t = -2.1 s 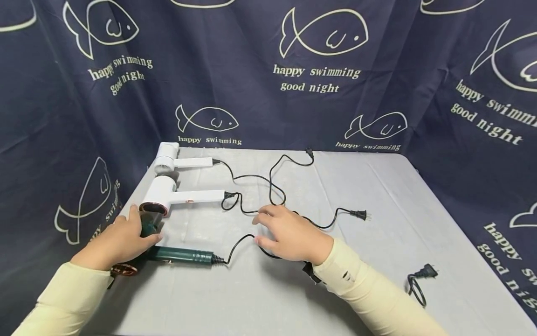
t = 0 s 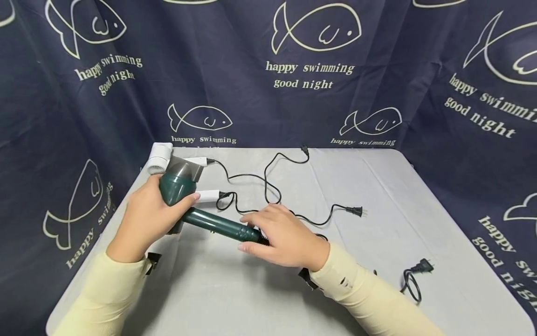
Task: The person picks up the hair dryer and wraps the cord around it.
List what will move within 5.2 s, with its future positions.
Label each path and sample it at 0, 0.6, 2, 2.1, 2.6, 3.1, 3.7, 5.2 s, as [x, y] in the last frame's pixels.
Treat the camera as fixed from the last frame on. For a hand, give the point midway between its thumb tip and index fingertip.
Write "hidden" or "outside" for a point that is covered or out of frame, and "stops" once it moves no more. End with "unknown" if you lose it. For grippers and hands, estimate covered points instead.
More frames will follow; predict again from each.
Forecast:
dark green hair dryer with black cord: [186, 209] [200, 187] [206, 154] [208, 158] [210, 157] [206, 149] [200, 142] [208, 156]
left hand: [185, 188] [197, 166] [205, 146] [210, 150] [214, 152] [209, 143] [196, 134] [207, 146]
right hand: [245, 234] [264, 202] [312, 194] [310, 195] [307, 179] [299, 172] [282, 184] [309, 172]

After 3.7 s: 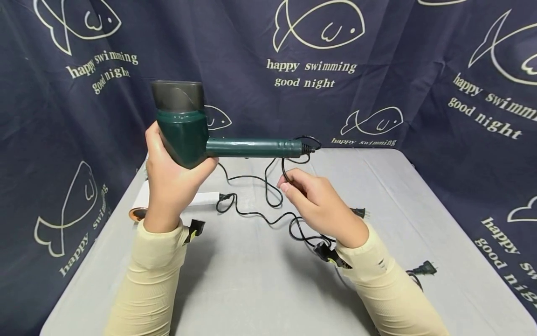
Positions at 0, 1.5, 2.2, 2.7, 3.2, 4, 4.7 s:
dark green hair dryer with black cord: [202, 146] [211, 160] [206, 156] [201, 148] [200, 146] [204, 149] [213, 158]
left hand: [197, 136] [209, 148] [208, 144] [202, 137] [197, 136] [197, 138] [210, 145]
right hand: [287, 188] [316, 176] [306, 174] [293, 179] [287, 182] [293, 187] [301, 181]

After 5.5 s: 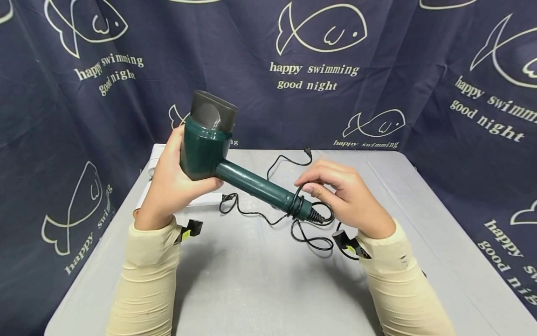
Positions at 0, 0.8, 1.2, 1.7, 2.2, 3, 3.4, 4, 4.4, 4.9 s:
dark green hair dryer with black cord: [214, 165] [209, 155] [202, 149] [199, 146] [201, 146] [219, 161] [218, 166] [217, 166] [215, 161] [213, 155]
left hand: [217, 152] [210, 144] [200, 138] [194, 135] [194, 136] [216, 148] [221, 152] [219, 153] [217, 149] [213, 145]
right hand: [306, 188] [291, 188] [283, 190] [280, 197] [287, 192] [309, 179] [310, 185] [308, 185] [300, 182] [294, 185]

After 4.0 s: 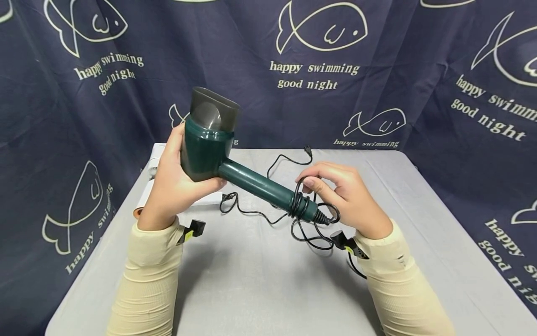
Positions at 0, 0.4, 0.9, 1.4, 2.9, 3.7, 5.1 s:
dark green hair dryer with black cord: [216, 165] [215, 160] [212, 154] [200, 144] [211, 152] [220, 160] [231, 168]
left hand: [219, 152] [217, 148] [213, 144] [199, 136] [208, 140] [217, 149] [229, 159]
right hand: [308, 184] [300, 181] [294, 185] [287, 200] [307, 189] [305, 185] [301, 190]

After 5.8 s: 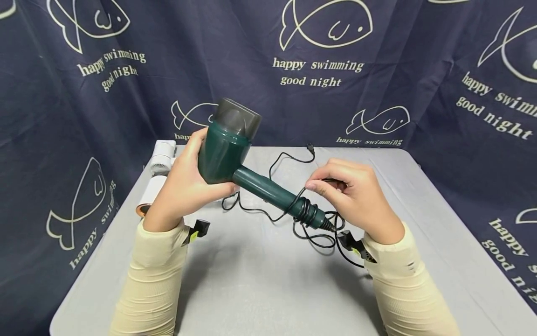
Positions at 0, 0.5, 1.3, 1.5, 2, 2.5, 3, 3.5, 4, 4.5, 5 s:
dark green hair dryer with black cord: [231, 171] [226, 168] [221, 157] [216, 154] [209, 150] [209, 146] [213, 147] [225, 155] [227, 161] [226, 169] [225, 175]
left hand: [232, 159] [229, 157] [222, 147] [218, 144] [208, 139] [207, 135] [210, 136] [220, 143] [226, 149] [226, 154] [227, 160]
right hand: [314, 188] [312, 179] [301, 182] [292, 186] [284, 202] [285, 210] [287, 214] [301, 196] [309, 183] [311, 187] [310, 191]

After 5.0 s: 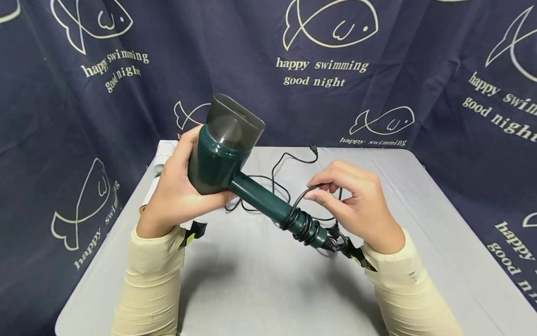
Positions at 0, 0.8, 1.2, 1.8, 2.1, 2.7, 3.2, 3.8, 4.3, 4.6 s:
dark green hair dryer with black cord: [227, 178] [227, 170] [225, 164] [220, 158] [220, 155] [218, 152] [221, 152] [225, 152] [232, 161] [235, 168]
left hand: [230, 164] [227, 154] [225, 151] [218, 145] [216, 142] [214, 137] [215, 136] [214, 138] [226, 146] [232, 152]
right hand: [313, 195] [301, 188] [294, 194] [290, 200] [287, 201] [286, 206] [288, 210] [298, 203] [308, 188] [312, 184]

